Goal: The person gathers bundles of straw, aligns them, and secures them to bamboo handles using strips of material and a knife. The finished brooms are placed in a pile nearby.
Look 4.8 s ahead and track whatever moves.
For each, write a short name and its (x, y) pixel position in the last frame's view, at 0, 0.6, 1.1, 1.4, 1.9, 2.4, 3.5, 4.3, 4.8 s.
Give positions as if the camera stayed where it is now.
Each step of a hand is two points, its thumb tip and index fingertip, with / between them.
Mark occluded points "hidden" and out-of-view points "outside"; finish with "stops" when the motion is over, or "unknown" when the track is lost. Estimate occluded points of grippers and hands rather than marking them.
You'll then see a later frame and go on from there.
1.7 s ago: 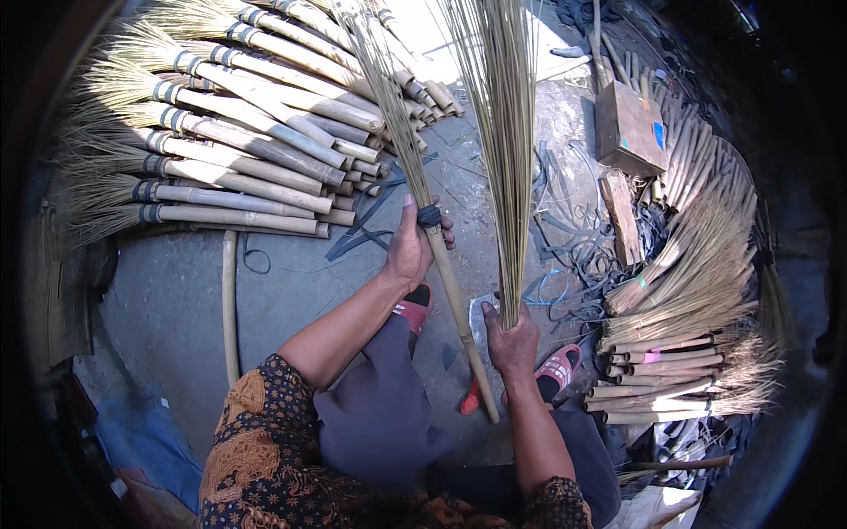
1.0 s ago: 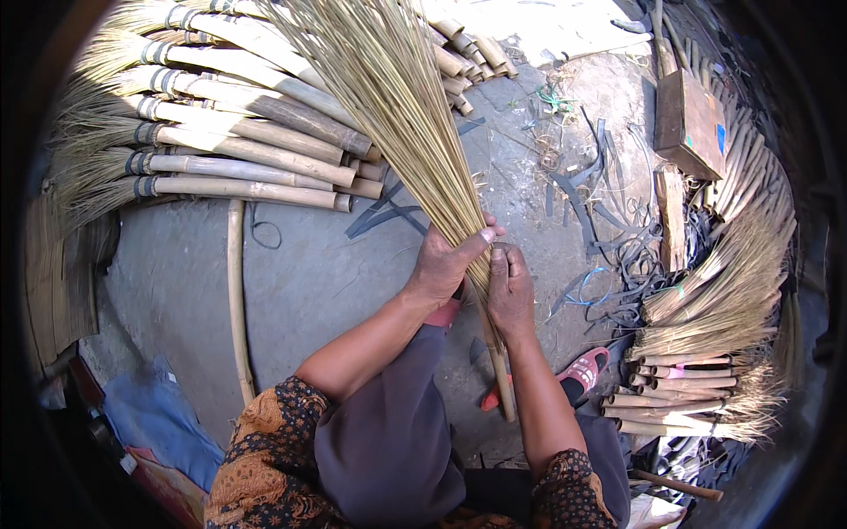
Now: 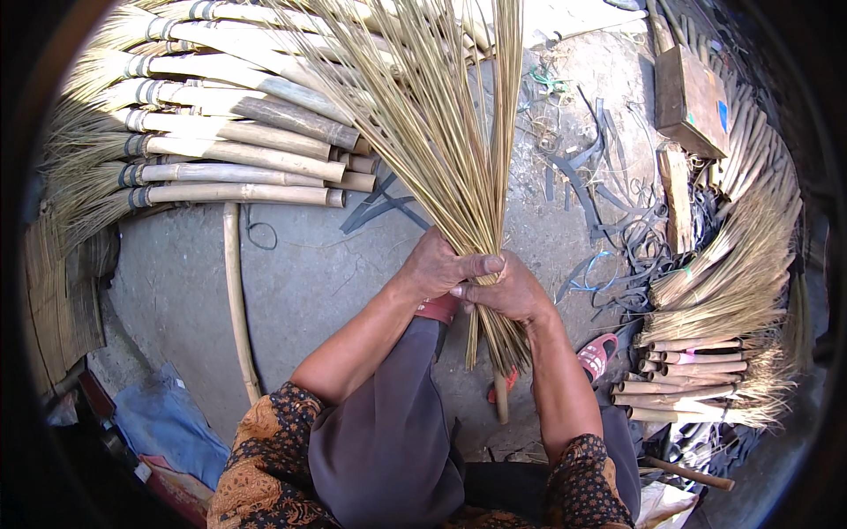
bamboo broom handle with straw core: (500, 390) (506, 394) (498, 393) (501, 394) (521, 364) (542, 330) (581, 236) stops
bundle of long straw: (447, 159) (424, 143) (436, 137) (419, 143) (364, 137) (324, 151) (445, 289) (450, 281) (394, 298)
black rubber strip: hidden hidden hidden hidden hidden hidden hidden (586, 299) (495, 294)
left hand: (500, 262)/(491, 217) (487, 224)/(481, 217) (483, 226)/(477, 204) (480, 223)/(470, 215) (440, 217)/(425, 176) (426, 212)/(407, 184) (434, 308)/(421, 288) (451, 299)/(436, 281) (451, 299)/(442, 279)
right hand: (458, 297)/(453, 274) (451, 276)/(469, 238) (446, 272)/(456, 264) (443, 273)/(457, 259) (433, 251)/(448, 234) (434, 241)/(442, 223) (475, 287)/(479, 258) (577, 302)/(583, 295) (507, 300)/(500, 304)

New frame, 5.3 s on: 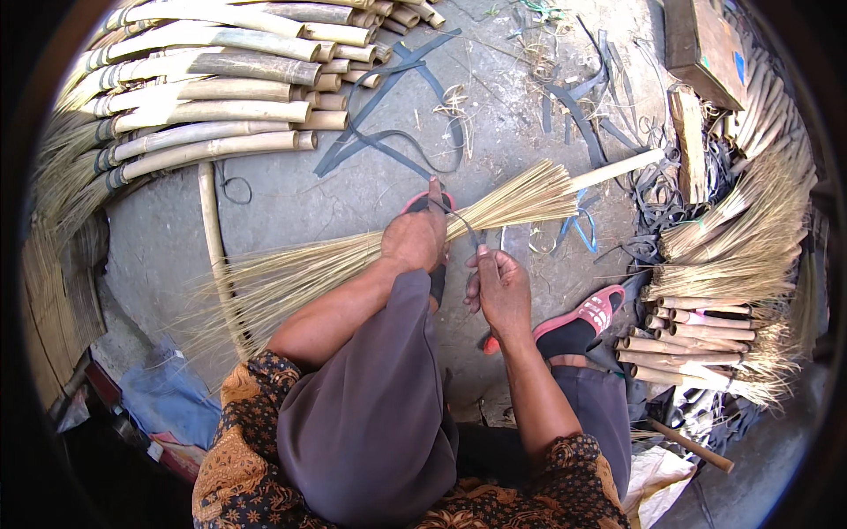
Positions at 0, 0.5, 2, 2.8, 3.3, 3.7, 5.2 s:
bamboo broom handle with straw core: (596, 177) (593, 172) (603, 176) (647, 142) (608, 172) (602, 173) (594, 162)
bundle of long straw: (376, 247) (375, 248) (385, 253) (421, 263) (378, 256) (383, 255) (414, 269)
black rubber strip: (471, 233) (481, 226) (454, 215) (464, 236) (469, 238) (468, 235) (458, 228)
left hand: (438, 246)/(423, 184) (437, 243)/(422, 183) (452, 249)/(444, 233) (489, 251)/(463, 257) (480, 256)/(449, 244) (459, 251)/(449, 232) (483, 242)/(455, 239)
right hand: (481, 248)/(469, 267) (493, 249)/(481, 266) (455, 204)/(466, 218) (488, 280)/(484, 288) (488, 262)/(485, 252) (479, 230)/(487, 225) (459, 253)/(463, 257)

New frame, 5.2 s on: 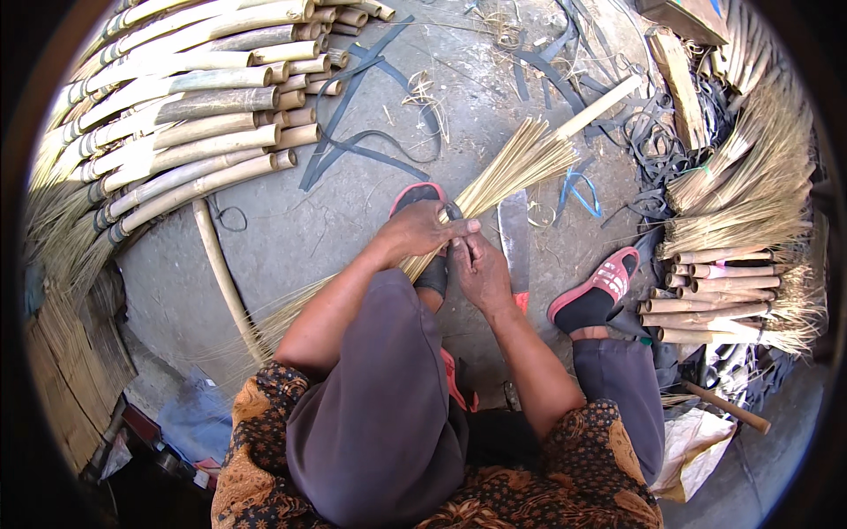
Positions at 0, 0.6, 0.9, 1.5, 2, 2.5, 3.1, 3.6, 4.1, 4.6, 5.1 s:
bamboo broom handle with straw core: (578, 122) (599, 141) (596, 138) (588, 141) (589, 140) (589, 148) (567, 159) (550, 167) (539, 177) (539, 187) (547, 183)
bundle of long straw: (413, 264) (421, 262) (427, 256) (425, 252) (461, 212) (472, 207) (394, 240) (387, 241) (384, 247) (367, 256) (314, 288)
knife with orange-red handle: (516, 258) (516, 258) (516, 258) (516, 260) (523, 279) (590, 253) (592, 212) (594, 219) (548, 247) (577, 242) (557, 253)
left hand: (476, 226)/(450, 227) (482, 236)/(459, 218) (489, 223)/(474, 203) (487, 220)/(473, 217) (484, 224)/(475, 207) (478, 224)/(463, 199) (464, 225)/(454, 205) (467, 228)/(456, 210) (479, 234)/(460, 202) (488, 236)/(477, 209) (489, 243)/(483, 227)
right hand: (454, 242)/(460, 244) (446, 264)/(452, 277) (446, 265)/(453, 260) (504, 286)/(527, 263) (512, 302)/(527, 283) (574, 265)/(573, 262) (580, 229)/(583, 234) (579, 237)/(579, 237) (559, 261)/(561, 260) stops

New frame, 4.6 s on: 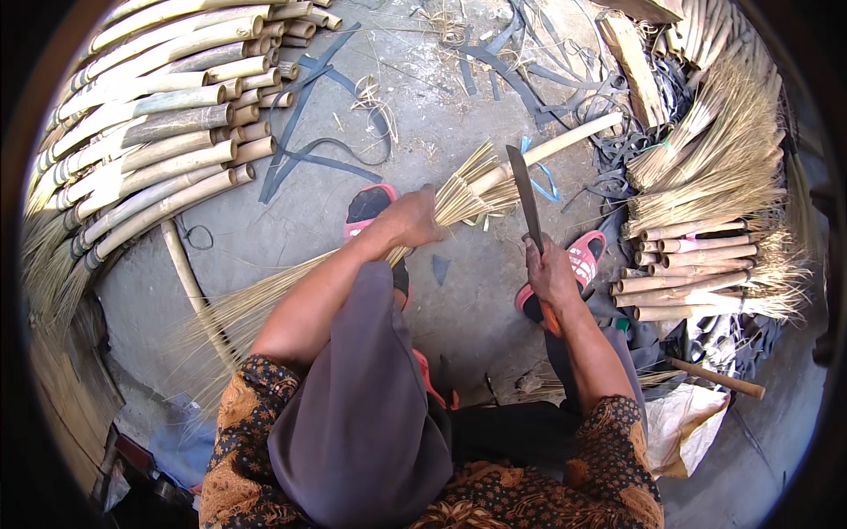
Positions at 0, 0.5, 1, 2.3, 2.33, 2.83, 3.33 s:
bundle of long straw: (328, 262) (280, 298) (319, 264) (328, 251) (325, 252) (334, 251) (320, 254)
knife with orange-red handle: (533, 227) (514, 240) (542, 223) (543, 225) (547, 224) (496, 239) (479, 236)
left hand: (445, 232)/(433, 206) (446, 238)/(440, 224) (423, 239)/(413, 213) (424, 234)/(412, 210) (428, 234)/(419, 211) (433, 235)/(418, 203) (435, 228)/(420, 208)
right hand: (526, 253)/(527, 245) (523, 252)/(525, 248) (529, 243)/(528, 242) (524, 242)/(524, 242) (530, 240)/(530, 240) (502, 254)/(504, 248) (484, 245)/(487, 246)

